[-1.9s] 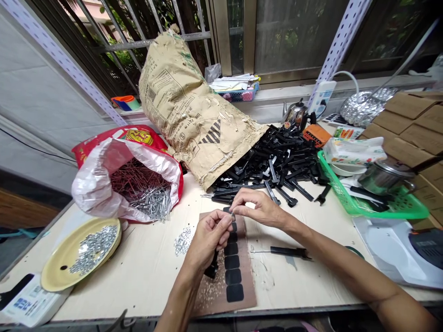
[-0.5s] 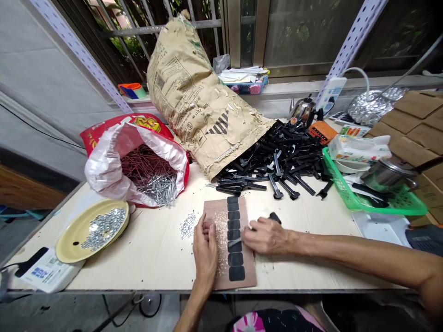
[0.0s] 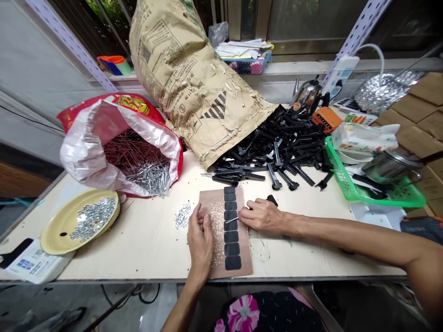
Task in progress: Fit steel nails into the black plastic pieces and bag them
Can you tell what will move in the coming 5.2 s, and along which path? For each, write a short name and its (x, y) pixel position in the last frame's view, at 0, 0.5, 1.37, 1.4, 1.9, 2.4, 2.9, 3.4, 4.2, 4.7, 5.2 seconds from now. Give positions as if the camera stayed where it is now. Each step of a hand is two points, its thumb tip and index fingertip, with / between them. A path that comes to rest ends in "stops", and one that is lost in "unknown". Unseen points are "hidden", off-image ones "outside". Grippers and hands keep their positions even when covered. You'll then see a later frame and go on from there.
black plastic piece with nail: (264, 205) (267, 196) (287, 238) stops
black plastic piece with nail: hidden hidden hidden hidden (225, 182) (230, 179) (225, 181) (225, 191) (233, 191) (233, 195) (241, 200)
left hand: (206, 216)/(199, 204) (208, 217)/(200, 204) (212, 217)/(207, 206) (211, 217)/(206, 206) (180, 208)/(181, 205) (182, 204)/(184, 206) (180, 198)/(182, 202) (184, 196)/(182, 193) (192, 193)/(193, 190) (195, 193)/(196, 189) (212, 200)/(213, 194)
right hand: (243, 214)/(245, 217) (252, 194)/(254, 198) (220, 174)/(225, 175) (218, 175)/(223, 175) (214, 172)/(210, 172) (221, 173)/(221, 175) (212, 179)/(207, 178) (200, 196)/(193, 194) (206, 193)/(207, 194) (207, 195)/(206, 194) (225, 198)/(222, 199)

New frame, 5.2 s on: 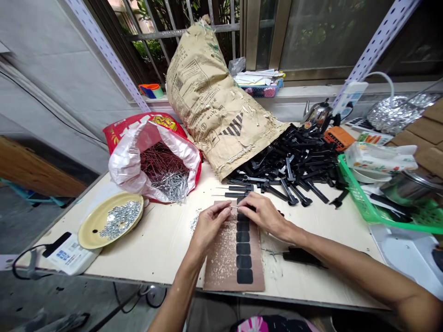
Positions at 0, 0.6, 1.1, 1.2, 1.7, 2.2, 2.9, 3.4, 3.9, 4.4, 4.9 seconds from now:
black plastic piece with nail: (258, 209) (275, 228) (274, 219) (275, 221) (302, 239) hidden hidden hidden hidden hidden hidden
black plastic piece with nail: hidden (238, 194) (238, 194) (238, 194) (238, 194) (236, 194) (237, 205) (247, 205) (252, 202) (254, 203) (268, 206)
left hand: (229, 208)/(230, 202) (217, 216)/(218, 208) (218, 215)/(219, 208) (217, 215)/(219, 208) (216, 217)/(219, 210) (194, 212)/(197, 210) (197, 203)/(198, 204) (208, 202)/(206, 202) (217, 204)/(216, 202) (219, 204)/(218, 204) (222, 210)/(222, 205)
right hand: (242, 207)/(238, 208) (252, 227)/(254, 233) (249, 227)/(251, 231) (248, 231)/(250, 231) (267, 225)/(267, 224) (220, 191)/(222, 195) (212, 206)/(207, 204) (219, 205)/(216, 204) (225, 204)/(227, 205) (229, 205)/(228, 205) (246, 205)/(244, 205)

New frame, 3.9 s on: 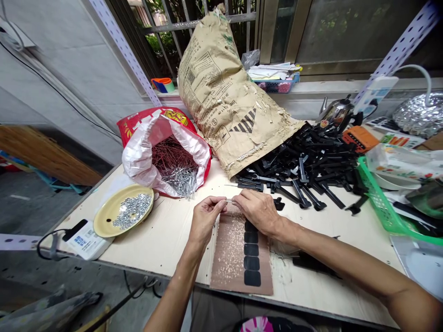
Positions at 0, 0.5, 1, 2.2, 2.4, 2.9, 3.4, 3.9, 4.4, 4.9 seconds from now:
black plastic piece with nail: (263, 203) (265, 204) (280, 207) (286, 223) (305, 224) (314, 239) hidden hidden hidden hidden
black plastic piece with nail: (251, 186) (251, 186) (251, 186) (251, 186) (251, 186) (254, 188) (248, 185) (255, 205) (265, 204) (268, 206)
left hand: (226, 202)/(225, 200) (229, 203)/(228, 203) (232, 209)/(231, 204) (227, 215)/(230, 210) (226, 216)/(230, 210) (203, 215)/(205, 210) (205, 209)/(209, 209) (211, 200)/(212, 201) (224, 200)/(223, 200) (228, 201)/(228, 201)
right hand: (235, 203)/(236, 204) (239, 204)/(238, 204) (256, 205)/(254, 204) (263, 231)/(262, 234) (282, 230)/(279, 231) (242, 190)/(243, 193) (236, 183)/(233, 184) (227, 205)/(222, 202) (234, 203)/(234, 203) (239, 202)/(240, 204)

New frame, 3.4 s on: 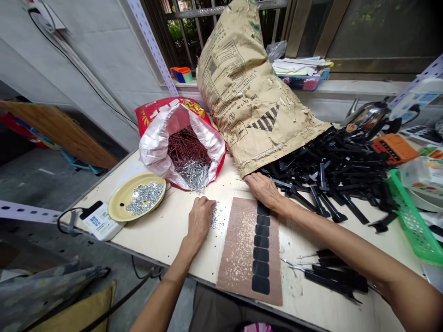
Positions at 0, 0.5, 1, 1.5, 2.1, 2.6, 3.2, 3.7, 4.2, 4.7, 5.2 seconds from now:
black plastic piece with nail: (262, 185) (272, 208) (285, 209) (287, 212) (300, 216) (306, 215) (308, 230) (307, 251) (311, 238) (336, 259) (336, 259)
left hand: (215, 205)/(219, 205) (226, 198)/(225, 198) (240, 200)/(237, 199) (244, 200)/(242, 200) (248, 206)/(248, 201) (239, 213)/(240, 205) stops
right hand: (249, 182)/(246, 183) (242, 204)/(237, 201) (251, 204)/(249, 203) (256, 203)/(255, 205) (271, 207)/(269, 208) (275, 226)/(273, 230) (275, 228)/(274, 230) (277, 245)/(274, 251) (279, 237)/(278, 240) (294, 231)/(295, 232) (312, 210)/(307, 205)

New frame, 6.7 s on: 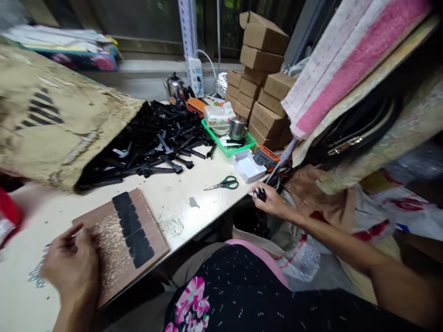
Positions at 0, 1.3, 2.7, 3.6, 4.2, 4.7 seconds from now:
bunch of black plastic pieces: hidden (89, 204) (75, 216) (8, 269) (26, 252) outside
left hand: (92, 233)/(86, 224) (107, 191)/(116, 196) (85, 203)/(85, 199) (15, 251)/(22, 246) (51, 236)/(42, 232) (27, 257)/(13, 256)
right hand: (258, 199)/(254, 195) (167, 165)/(164, 161) (136, 175)/(137, 171) (112, 200)/(107, 201) (149, 178)/(151, 176) (139, 173)/(144, 173)

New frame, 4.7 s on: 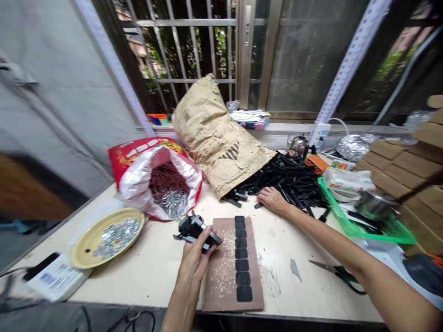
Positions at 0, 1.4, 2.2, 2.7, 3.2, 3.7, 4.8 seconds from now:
bunch of black plastic pieces: (198, 232) (166, 235) (157, 235) (151, 233) (163, 227) (161, 232) (142, 234)
steel nail: hidden hidden hidden (175, 200) (161, 210) hidden hidden
left hand: (210, 229)/(205, 224) (176, 239)/(166, 232) (173, 234)/(166, 229) (167, 231)/(167, 231) (180, 227)/(177, 232) (178, 231)/(180, 234) (162, 229)/(159, 228)
right hand: (259, 200)/(259, 200) (176, 214)/(172, 217) (156, 201)/(150, 192) (177, 199)/(175, 200) (171, 210)/(166, 209) (159, 227)/(147, 229) (186, 207)/(186, 210)

